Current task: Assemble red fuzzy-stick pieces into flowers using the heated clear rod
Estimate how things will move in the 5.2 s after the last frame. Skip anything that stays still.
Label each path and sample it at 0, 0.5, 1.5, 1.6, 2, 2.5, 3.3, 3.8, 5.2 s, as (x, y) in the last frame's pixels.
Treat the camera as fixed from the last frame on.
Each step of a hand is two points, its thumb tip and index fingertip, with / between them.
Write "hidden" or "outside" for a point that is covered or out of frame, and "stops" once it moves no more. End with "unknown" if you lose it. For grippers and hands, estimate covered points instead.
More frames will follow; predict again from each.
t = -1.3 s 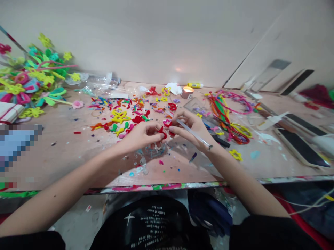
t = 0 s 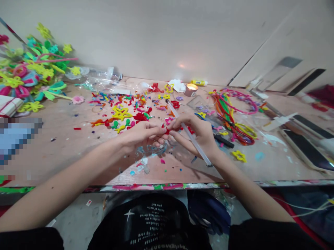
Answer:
red fuzzy-stick flower piece: (167, 131) (164, 128) (166, 124) stops
clear glue rod: (188, 133) (183, 133) (189, 129) (189, 129) (193, 129) (208, 135) (212, 131) (211, 130) (212, 135)
left hand: (169, 131)/(168, 135) (169, 130)/(169, 134) (170, 125)/(170, 127) (170, 125)/(169, 127) (170, 126)/(169, 128) (169, 126)/(168, 128) (167, 125)/(168, 128) (167, 125)/(169, 128) (165, 125)/(165, 129)
right hand: (172, 132)/(175, 131) (171, 132)/(171, 133) (176, 128)/(177, 129) (176, 128)/(178, 129) (180, 122)/(176, 123) (183, 121)/(183, 123) (183, 122)/(183, 124) (183, 122)/(182, 123) (182, 126)/(180, 130)

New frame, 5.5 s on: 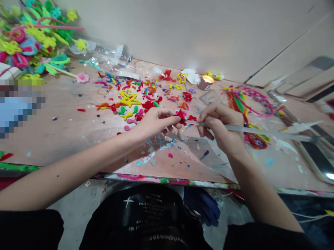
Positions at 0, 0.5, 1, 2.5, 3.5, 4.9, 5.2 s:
red fuzzy-stick flower piece: (181, 118) (182, 122) (183, 125) (182, 122) (182, 121) (181, 117) (182, 117)
clear glue rod: (244, 130) (244, 120) (240, 117) (240, 114) (237, 113) (224, 125) (212, 129)
left hand: (182, 118)/(182, 122) (183, 124)/(183, 128) (182, 126)/(181, 131) (182, 122)/(182, 126) (180, 120)/(180, 125) stops
right hand: (203, 120)/(202, 123) (204, 121)/(202, 122) (202, 119)/(201, 122) (199, 117)/(201, 122) (199, 117)/(200, 119) (201, 111)/(197, 114) (185, 124)/(191, 119)

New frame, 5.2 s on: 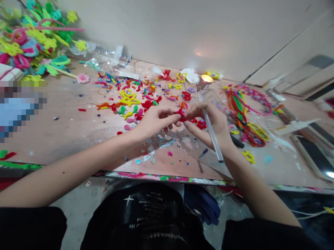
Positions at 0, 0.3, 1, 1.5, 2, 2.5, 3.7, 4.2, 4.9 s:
red fuzzy-stick flower piece: (181, 115) (181, 120) (182, 123) (183, 124) (184, 123) (183, 122) (180, 118) (179, 123) (180, 121)
left hand: (181, 117)/(180, 122) (181, 119)/(180, 124) (181, 121)/(180, 124) (171, 120)/(176, 123) (184, 117)/(183, 115) (181, 124)/(185, 115) (178, 119)/(178, 113) (177, 126)/(182, 118) (177, 124)/(183, 115)
right hand: (184, 123)/(189, 117) (183, 122)/(191, 119) (181, 123)/(194, 117) (183, 123)/(197, 118) (182, 125)/(196, 118) (182, 124)/(195, 118) (184, 123)/(195, 117) (185, 122)/(192, 119) (185, 124)/(192, 120)

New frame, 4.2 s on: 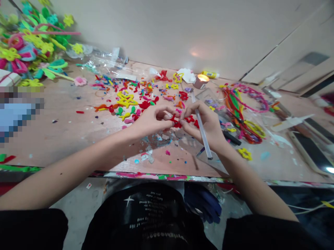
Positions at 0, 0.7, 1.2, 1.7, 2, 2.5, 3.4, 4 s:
red fuzzy-stick flower piece: (175, 122) (176, 121) (176, 120) (173, 121) (172, 120) (173, 121) (165, 106) (169, 112)
clear glue rod: (201, 126) (201, 126) (201, 125) (205, 124) (193, 149) (194, 150) (197, 151) (197, 151)
left hand: (173, 125)/(178, 118) (173, 123)/(179, 115) (174, 121)/(180, 115) (171, 121)/(173, 115) (170, 121)/(174, 115) (170, 121)/(173, 116) (163, 108)/(166, 103) (165, 112)/(171, 108)
right hand: (181, 121)/(187, 119) (181, 123)/(188, 119) (181, 123)/(188, 119) (185, 120)/(188, 119) (194, 138)/(187, 141) (200, 143)/(186, 143) (184, 120)/(179, 122) (172, 116)/(171, 115)

